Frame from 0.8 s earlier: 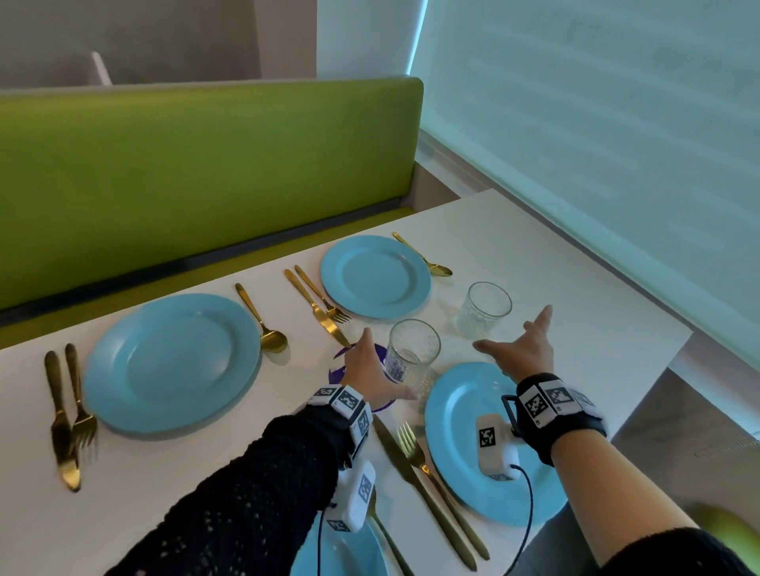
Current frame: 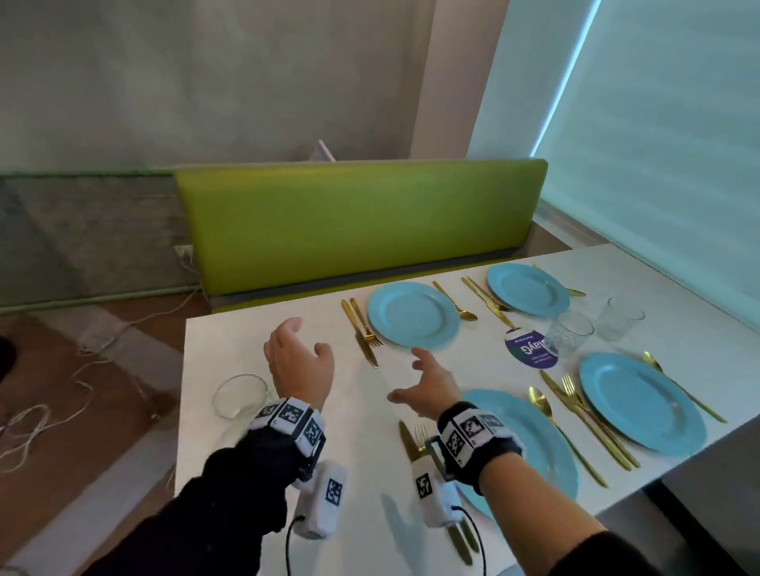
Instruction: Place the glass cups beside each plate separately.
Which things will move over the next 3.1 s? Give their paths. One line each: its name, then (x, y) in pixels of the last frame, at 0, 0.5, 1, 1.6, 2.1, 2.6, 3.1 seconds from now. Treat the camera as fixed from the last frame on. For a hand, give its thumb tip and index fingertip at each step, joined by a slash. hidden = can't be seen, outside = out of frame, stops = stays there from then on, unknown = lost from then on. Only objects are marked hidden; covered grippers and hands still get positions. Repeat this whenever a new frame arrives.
clear textured glass cup: (242, 401) (242, 401) (240, 402) (379, 351) (445, 345) (446, 347) (446, 352)
clear textured glass cup: hidden (294, 394) (295, 394) (454, 345) (510, 342) stops
left hand: (315, 345)/(298, 323) (230, 434)/(201, 411) (261, 433)/(233, 400) (392, 382)/(366, 346) (450, 373)/(424, 343) (452, 376)/(426, 348) (450, 382)/(426, 351)
right hand: (386, 395)/(412, 350) (291, 428)/(316, 376) (282, 425)/(307, 387) (438, 364)/(461, 348) (495, 358)/(522, 346) (491, 360)/(517, 348) (495, 369)/(527, 345)

